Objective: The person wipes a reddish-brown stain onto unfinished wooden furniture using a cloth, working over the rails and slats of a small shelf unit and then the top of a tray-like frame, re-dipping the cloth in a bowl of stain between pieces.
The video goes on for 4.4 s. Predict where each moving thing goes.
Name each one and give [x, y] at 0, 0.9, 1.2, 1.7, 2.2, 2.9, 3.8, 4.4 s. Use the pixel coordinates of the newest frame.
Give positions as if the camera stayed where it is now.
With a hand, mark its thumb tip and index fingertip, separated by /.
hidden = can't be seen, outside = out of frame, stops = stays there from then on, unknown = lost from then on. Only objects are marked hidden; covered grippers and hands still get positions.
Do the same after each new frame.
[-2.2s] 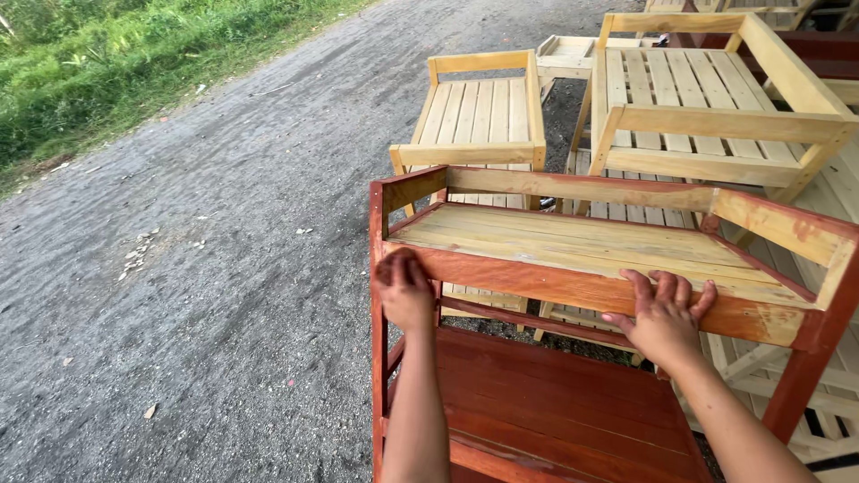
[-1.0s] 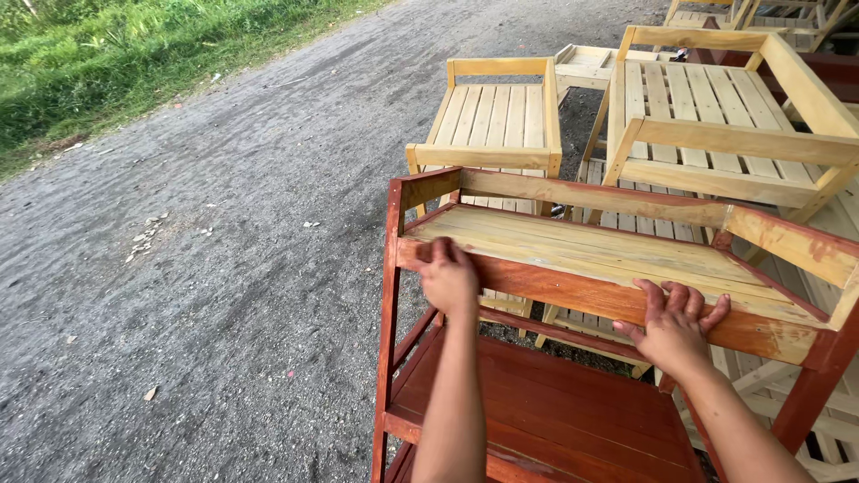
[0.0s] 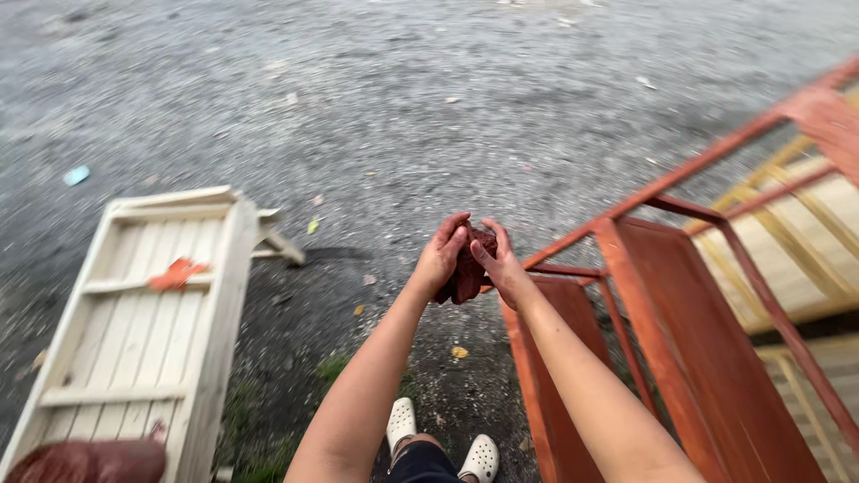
reddish-brown stained cloth: [466, 266] [126, 446] outside [137, 476] [162, 469] outside [155, 481] outside
left hand: [467, 225]/[471, 210] [22, 457]/[57, 450] outside [152, 470]/[160, 450] [184, 474]/[186, 471] outside [176, 476]/[178, 467] outside
right hand: [472, 238]/[480, 214] [156, 426]/[150, 408] outside [129, 475]/[124, 459] [142, 476]/[135, 467] [155, 464]/[142, 461] [149, 482]/[143, 473] [109, 482]/[114, 470]

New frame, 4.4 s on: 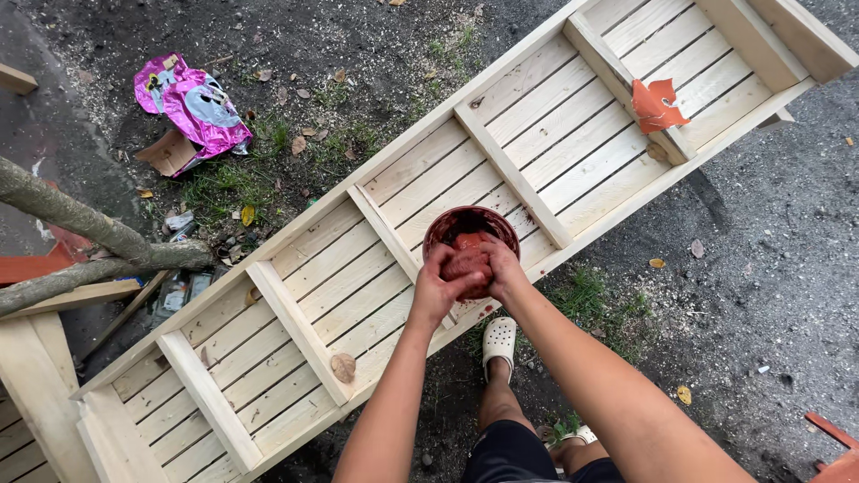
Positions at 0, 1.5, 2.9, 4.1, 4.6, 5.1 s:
reddish-brown stained cloth: [468, 259] [472, 246] [466, 241] outside outside outside
left hand: [483, 275]/[462, 252] [458, 220]/[458, 235] [454, 241]/[455, 220] outside outside outside
right hand: [474, 238]/[473, 223] [476, 218]/[477, 230] [475, 249]/[492, 222] outside outside outside

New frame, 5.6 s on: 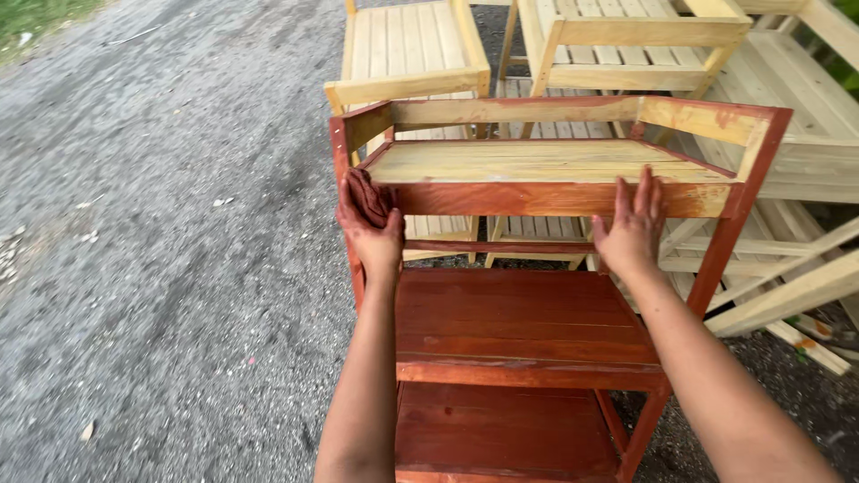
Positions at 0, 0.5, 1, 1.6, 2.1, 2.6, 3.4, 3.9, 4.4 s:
reddish-brown stained cloth: [366, 199] [500, 187] [492, 189] [498, 169] [434, 171] [464, 178] [598, 169] [623, 169] [705, 175]
left hand: [396, 213]/[346, 181] [544, 190]/[510, 165] [503, 213]/[514, 177] [511, 172]/[502, 173] [441, 173]/[442, 174] [486, 181]/[467, 158] [609, 179]/[601, 178] [640, 183]/[616, 173] [699, 194]/[701, 179]
right hand: [594, 217]/[622, 175] [648, 223]/[646, 185] [651, 230]/[646, 187] [640, 234]/[643, 184] [646, 233]/[648, 185] [671, 231]/[673, 198] [735, 251]/[727, 239] [732, 258]/[721, 246] [613, 270]/[643, 227]

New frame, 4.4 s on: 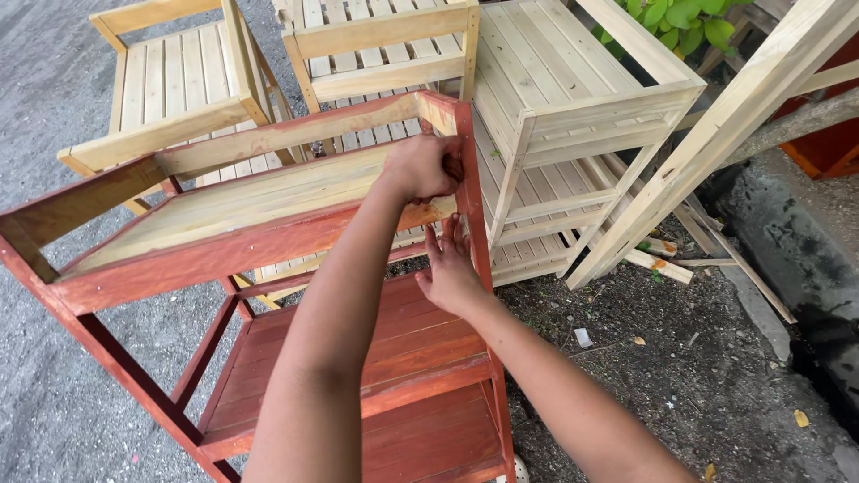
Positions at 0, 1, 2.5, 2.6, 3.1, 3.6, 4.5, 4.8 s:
reddish-brown stained cloth: [450, 166] [462, 161] [293, 248] [366, 230] [408, 214] [102, 306] [456, 197] [389, 208]
left hand: [449, 186]/[450, 170] [464, 183]/[460, 168] [324, 245]/[276, 230] [399, 230]/[364, 210] [434, 228]/[414, 204] [113, 295]/[69, 289] [491, 202]/[475, 175] [414, 214]/[397, 191]
right hand: [418, 271]/[433, 222] [440, 264]/[453, 214] [487, 232]/[482, 215] [503, 230]/[498, 215] [548, 230]/[541, 222] [436, 246]/[428, 240] [544, 232]/[540, 221] [523, 232]/[518, 220]

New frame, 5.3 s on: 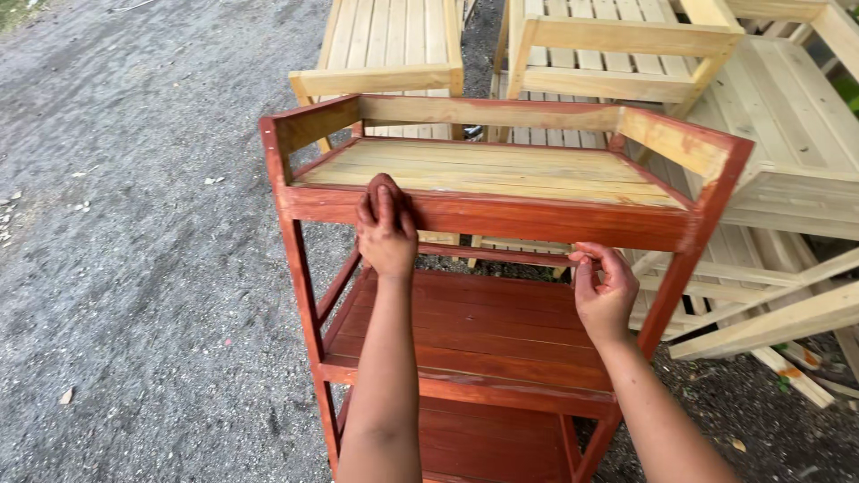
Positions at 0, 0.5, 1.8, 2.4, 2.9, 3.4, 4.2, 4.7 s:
reddish-brown stained cloth: [384, 199] [322, 191] [305, 191] [330, 240] [339, 246] [258, 229] [289, 203] [262, 216]
left hand: [402, 207]/[384, 185] [337, 203]/[321, 180] [346, 163]/[345, 164] [332, 167]/[335, 168] [333, 178]/[330, 171] [250, 155]/[249, 152] [327, 178]/[327, 176] [278, 168]/[275, 159]
right hand: [584, 258]/[582, 246] [492, 230]/[490, 219] [432, 197]/[449, 204] [423, 207]/[450, 202] [442, 241]/[452, 199] stops

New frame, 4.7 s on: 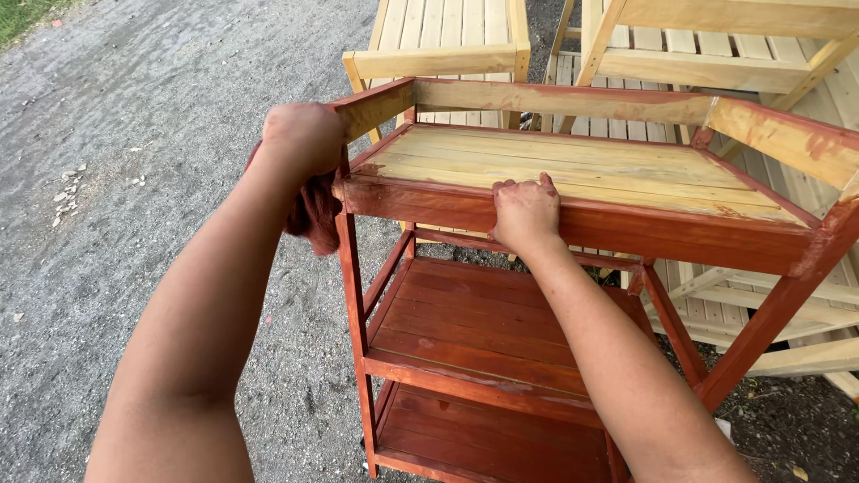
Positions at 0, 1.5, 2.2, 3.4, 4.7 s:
reddish-brown stained cloth: [314, 204] [362, 235] [423, 182] [389, 214] [394, 243]
partly red-stained wooden shelf unit: [510, 295] [510, 295] [510, 295] [519, 305] [513, 330]
left hand: [333, 154]/[329, 145] [366, 174]/[365, 164] [440, 186]/[426, 174] [376, 183]/[382, 164] [378, 188]/[379, 182]
right hand: [494, 235]/[506, 194] [491, 238]/[502, 200] [591, 255]/[623, 184] [599, 257]/[650, 195] [602, 240]/[655, 212]

